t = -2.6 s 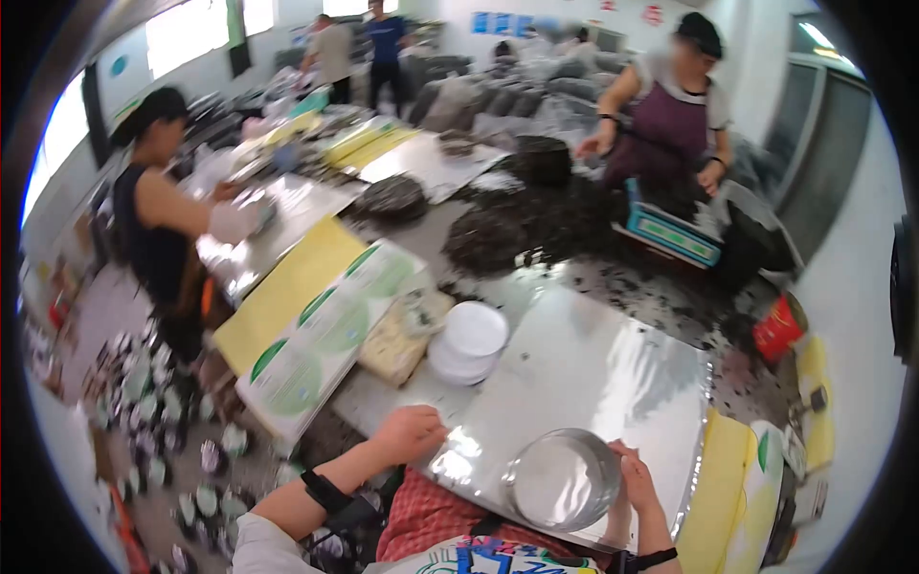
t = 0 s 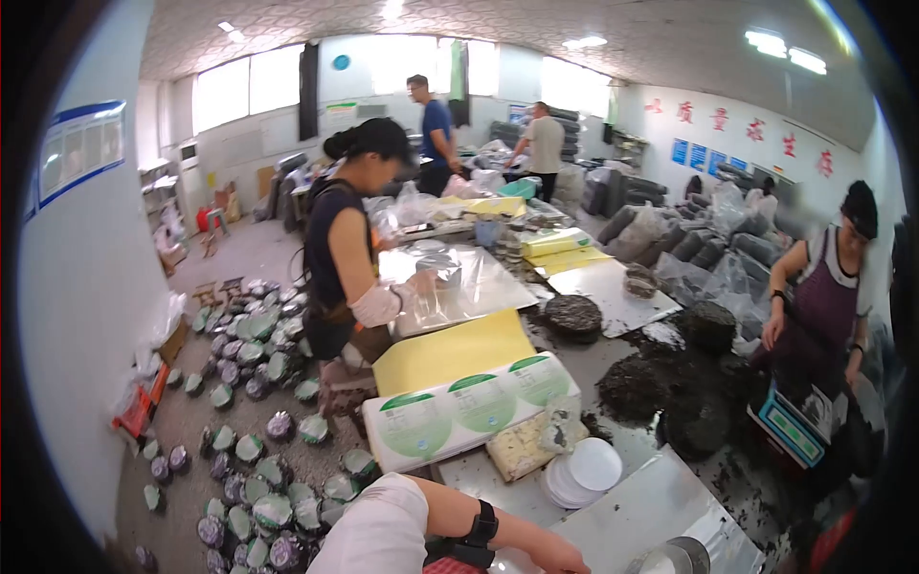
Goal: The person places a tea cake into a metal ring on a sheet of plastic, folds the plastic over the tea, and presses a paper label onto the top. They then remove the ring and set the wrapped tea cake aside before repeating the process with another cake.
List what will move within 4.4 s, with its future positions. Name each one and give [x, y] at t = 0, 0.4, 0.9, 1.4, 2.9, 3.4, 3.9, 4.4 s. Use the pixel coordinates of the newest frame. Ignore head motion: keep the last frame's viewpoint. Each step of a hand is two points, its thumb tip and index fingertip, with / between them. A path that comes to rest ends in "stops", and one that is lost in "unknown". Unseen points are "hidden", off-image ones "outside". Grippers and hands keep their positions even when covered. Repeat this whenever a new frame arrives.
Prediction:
metal ring mold: hidden [674, 568] outside outside [666, 566] [666, 566] [666, 566] hidden
clear plastic wrapping sheet: [653, 528] [653, 528] [694, 552] [718, 570] [681, 521] [672, 556] [697, 570] [676, 566]
dark round tea cake: [696, 419] [696, 419] [696, 419] [696, 419] [698, 420] [763, 464] [717, 563] [674, 567]
white paper disc: [595, 464] [595, 464] [595, 464] [595, 464] [604, 456] [646, 481] hidden hidden

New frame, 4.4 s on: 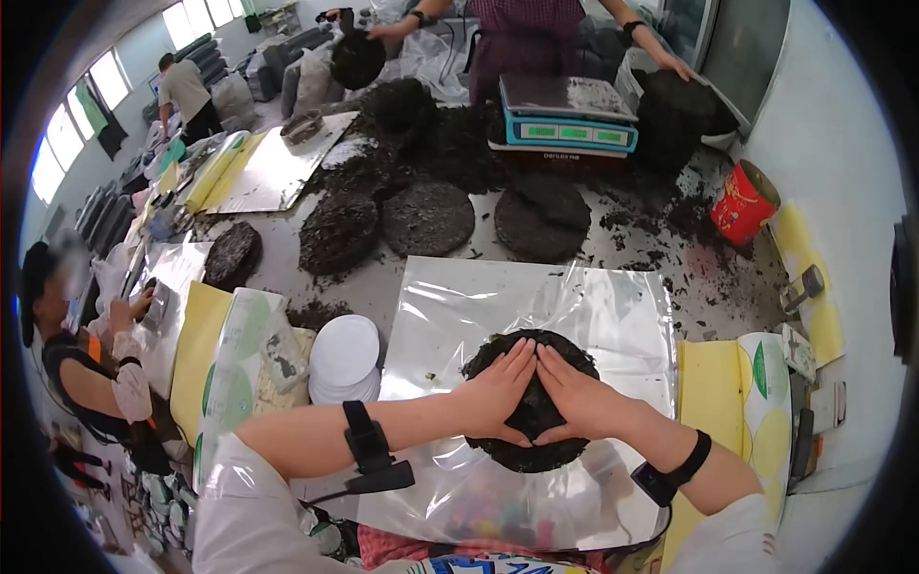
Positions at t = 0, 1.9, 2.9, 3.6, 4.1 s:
dark round tea cake: [427, 220] [427, 220] [531, 350] [533, 390] [534, 390]
left hand: [529, 440]/[537, 356] [537, 418]/[537, 364] [458, 334]/[462, 309] [529, 440]/[555, 367] [546, 402]/[564, 345]
right hand: [543, 434]/[546, 356] [546, 247]/[552, 224] [600, 374]/[613, 339] [519, 427]/[524, 356] [516, 421]/[526, 354]

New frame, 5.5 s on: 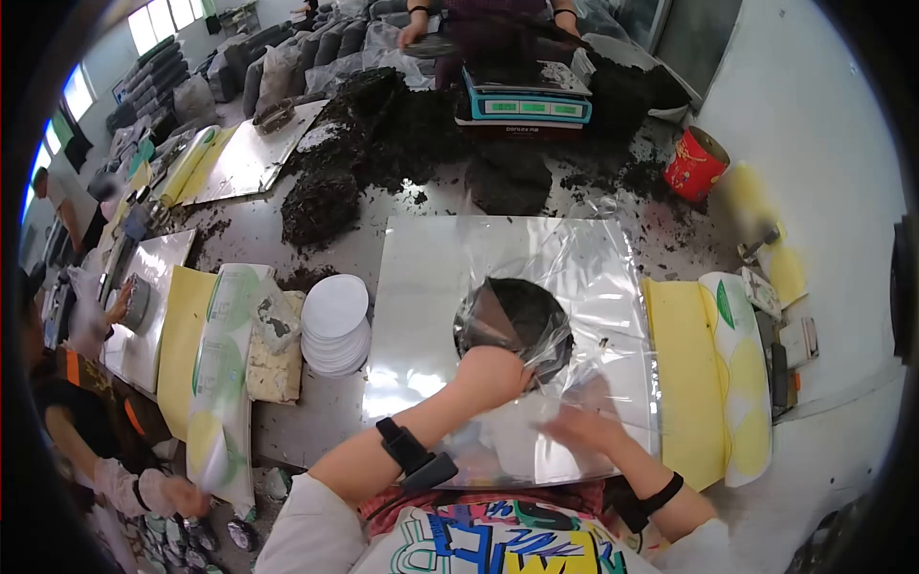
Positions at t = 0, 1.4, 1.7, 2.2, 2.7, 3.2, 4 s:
clear plastic wrapping sheet: [517, 352] [497, 342] stops
round green and white label: hidden hidden [734, 295] [732, 303] [828, 290] [492, 332] [490, 342]
left hand: [535, 384]/[517, 378] [503, 342]/[503, 302] [503, 348]/[505, 306] unknown
right hand: [541, 425]/[550, 397] [511, 345]/[515, 312] [708, 304]/[722, 293] [715, 315]/[726, 304] [829, 303]/[817, 292] [486, 359]/[504, 309] [471, 358]/[474, 314]

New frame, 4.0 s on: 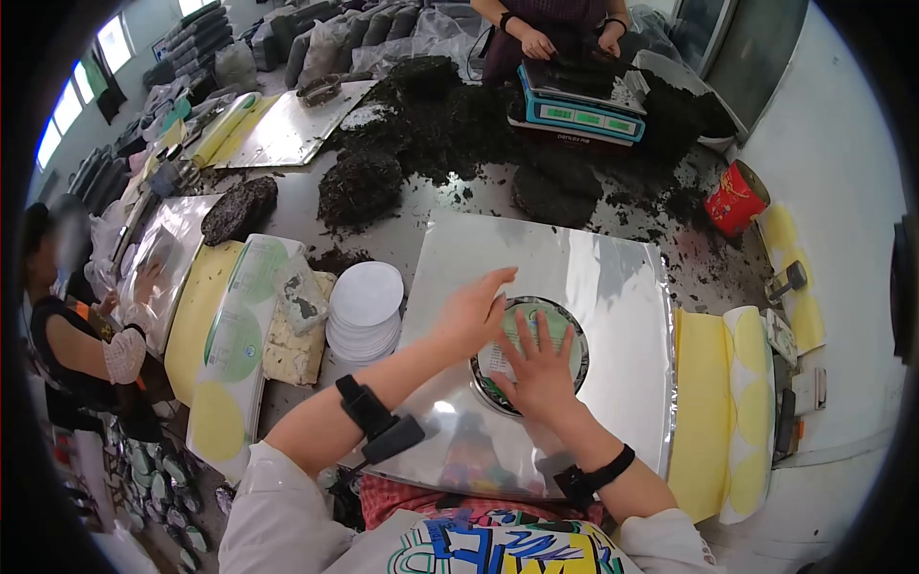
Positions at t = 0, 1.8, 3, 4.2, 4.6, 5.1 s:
metal ring mold: [530, 356] hidden [551, 337] stops
clear plastic wrapping sheet: hidden [531, 299] [546, 359] [535, 351] stops
dark round tea cake: hidden hidden [578, 183] [568, 164] [628, 284] [565, 334]
white paper disc: [366, 293] [366, 293] [366, 293] [368, 284] [556, 330] hidden

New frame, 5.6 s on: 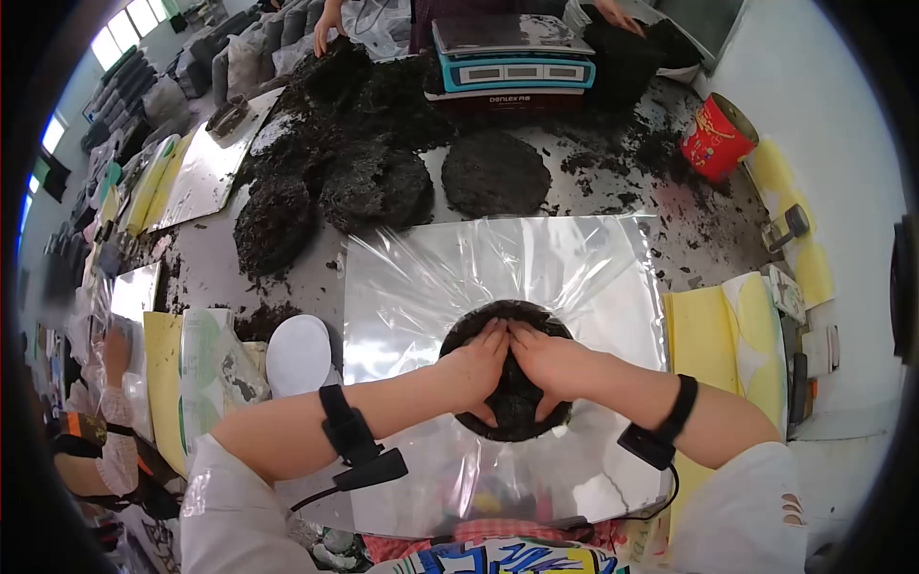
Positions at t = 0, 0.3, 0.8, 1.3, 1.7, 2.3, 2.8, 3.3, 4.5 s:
clear plastic wrapping sheet: [507, 370] [501, 394] [501, 394] [501, 394] [501, 394] [501, 394] [501, 394] [495, 414] [520, 415]
dark round tea cake: [507, 370] [501, 400] [501, 403] [501, 403] hidden hidden hidden hidden hidden
dark round tea cake: [495, 175] [495, 175] [495, 175] [538, 208] [493, 425] [501, 399] stops
left hand: [490, 419]/[508, 337] [488, 424]/[500, 359] [487, 431]/[498, 369] [482, 419]/[497, 370] [458, 411]/[444, 368] [492, 439]/[522, 366] [392, 370]/[373, 346] [372, 498]/[364, 461] [527, 466]/[539, 403]
right hand: [549, 409]/[520, 332] [534, 421]/[510, 363] [546, 201]/[570, 184] [627, 234]/[627, 204] [542, 418]/[548, 372] [507, 437]/[509, 381] [503, 412]/[463, 382] unknown

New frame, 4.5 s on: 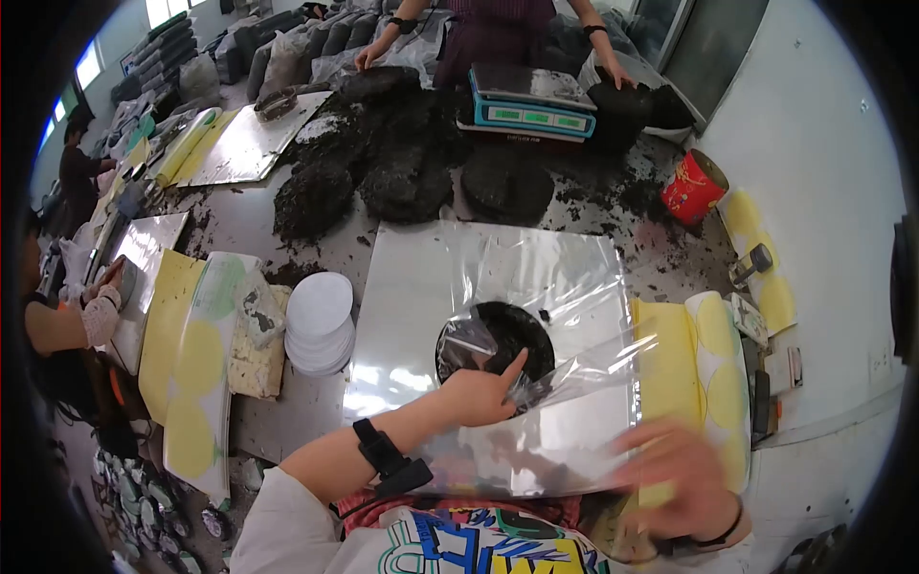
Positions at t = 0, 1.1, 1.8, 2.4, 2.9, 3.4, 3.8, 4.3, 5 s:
round green and white label: hidden hidden hidden [741, 455] [741, 455] [736, 463] [735, 461] [793, 462] [490, 352]
label sheet with yellow backing: [721, 385] [721, 385] [721, 385] [716, 404] [723, 398] stops
left hand: [513, 406]/[526, 352] [487, 358]/[492, 345] [503, 374]/[515, 335] [502, 381]/[520, 337] stops
right hand: [590, 499]/[579, 455] [498, 378]/[508, 340] [533, 383]/[538, 366] [697, 480]/[707, 481] [716, 471]/[726, 472] [726, 470]/[732, 471] [713, 481]/[723, 477] [813, 467]/[810, 463] [480, 377]/[506, 327]

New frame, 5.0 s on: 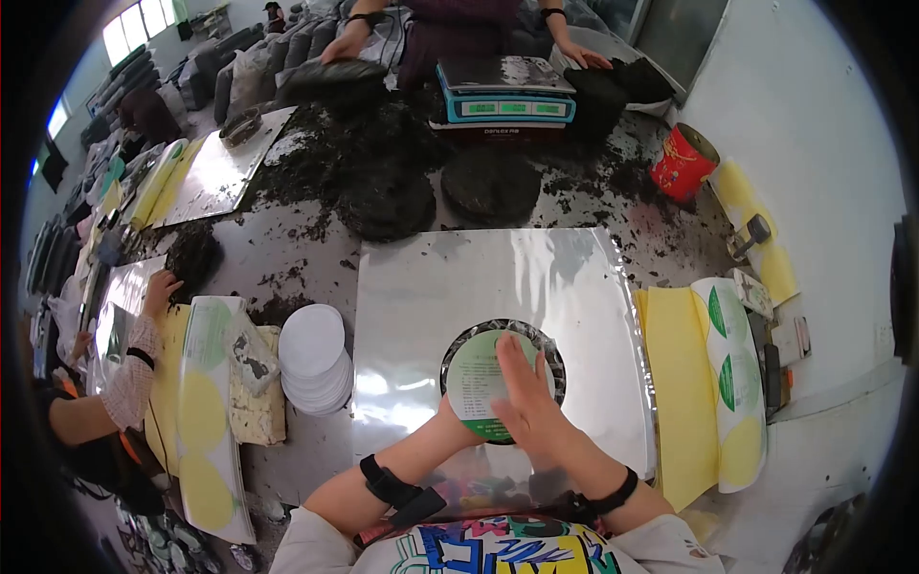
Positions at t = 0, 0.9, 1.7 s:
metal ring mold: [503, 380] [503, 380] [471, 483]
round green and white label: [497, 385] [519, 401] [493, 399]
left hand: [518, 412]/[529, 372] [493, 362]/[510, 326] [449, 434]/[450, 426]
right hand: [490, 409]/[510, 349] [498, 410]/[502, 364] [531, 397]/[556, 350]

